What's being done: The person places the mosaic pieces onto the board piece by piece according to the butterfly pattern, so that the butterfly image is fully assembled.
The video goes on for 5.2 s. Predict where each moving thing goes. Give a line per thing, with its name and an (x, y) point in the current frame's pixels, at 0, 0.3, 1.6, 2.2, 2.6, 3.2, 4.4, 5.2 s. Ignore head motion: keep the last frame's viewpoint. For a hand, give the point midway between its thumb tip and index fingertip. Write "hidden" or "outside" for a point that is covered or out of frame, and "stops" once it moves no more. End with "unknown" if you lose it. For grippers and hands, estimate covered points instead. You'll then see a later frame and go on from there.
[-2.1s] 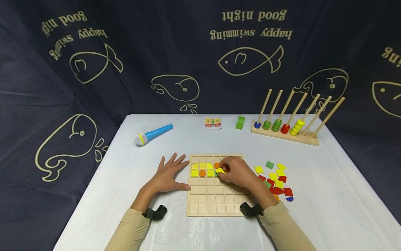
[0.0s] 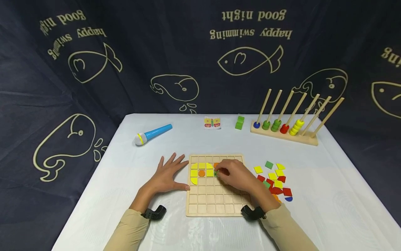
yellow square tile: (258, 169) hidden (250, 166) (222, 171) (207, 177) (201, 181) stops
right hand: (217, 174) (236, 169) (251, 168) (223, 172) (209, 178) (203, 183) (257, 171) (271, 175)

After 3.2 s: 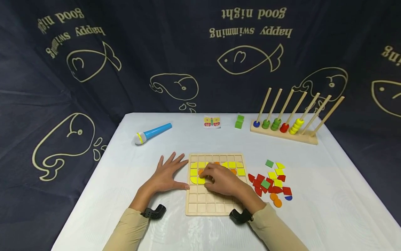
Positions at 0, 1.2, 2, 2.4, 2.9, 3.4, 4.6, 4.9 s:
yellow square tile: (273, 175) hidden (271, 172) (257, 169) (229, 174) (214, 179) (210, 180) (210, 180)
right hand: (203, 182) (257, 171) (270, 174) (257, 171) (229, 176) (214, 181) (227, 177) (246, 180)

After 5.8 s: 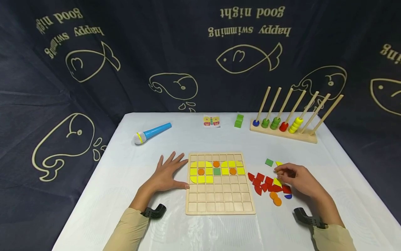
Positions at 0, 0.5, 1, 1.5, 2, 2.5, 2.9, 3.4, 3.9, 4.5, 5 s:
green square tile: (269, 162) (269, 162) (269, 162) (265, 163) (242, 164) (224, 173) (218, 179) stops
yellow quarter-circle tile: (279, 163) (279, 163) (277, 157) stops
right hand: (277, 176) (278, 177) (275, 168) (267, 165) (244, 166) (226, 175) (219, 181) (226, 179) (253, 172) (283, 171) (278, 180)

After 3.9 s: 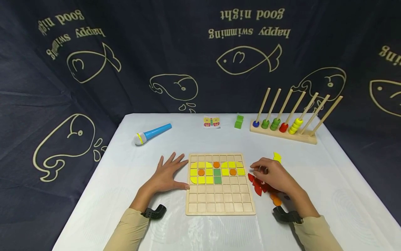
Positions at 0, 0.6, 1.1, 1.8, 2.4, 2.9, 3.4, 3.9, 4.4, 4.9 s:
yellow square tile: (277, 181) (277, 181) (278, 180) (267, 176) (238, 177) (227, 180) stops
right hand: (253, 172) (283, 172) (278, 181) (268, 179) (239, 179) (227, 181) (227, 182) (244, 172) (270, 164) (276, 162)

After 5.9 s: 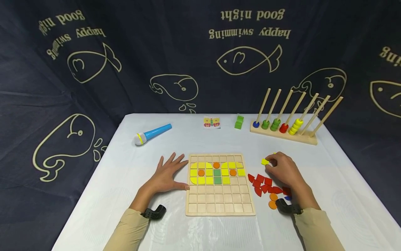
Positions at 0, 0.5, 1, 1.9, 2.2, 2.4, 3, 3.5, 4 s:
yellow square tile: (266, 162) (256, 166) (240, 176) (234, 181) stops
yellow quarter-circle tile: (277, 155) (277, 155) (277, 155) (277, 155) (277, 155) (277, 155) (276, 157) (271, 157) (269, 163)
right hand: (268, 165) (257, 168) (242, 178) (242, 176) (263, 160) (275, 157) (279, 157) (276, 157) (271, 164)

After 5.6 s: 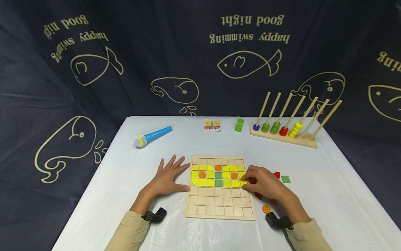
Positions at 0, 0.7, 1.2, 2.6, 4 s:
right hand: (242, 186) (265, 175) (284, 180) (277, 178) (251, 181)

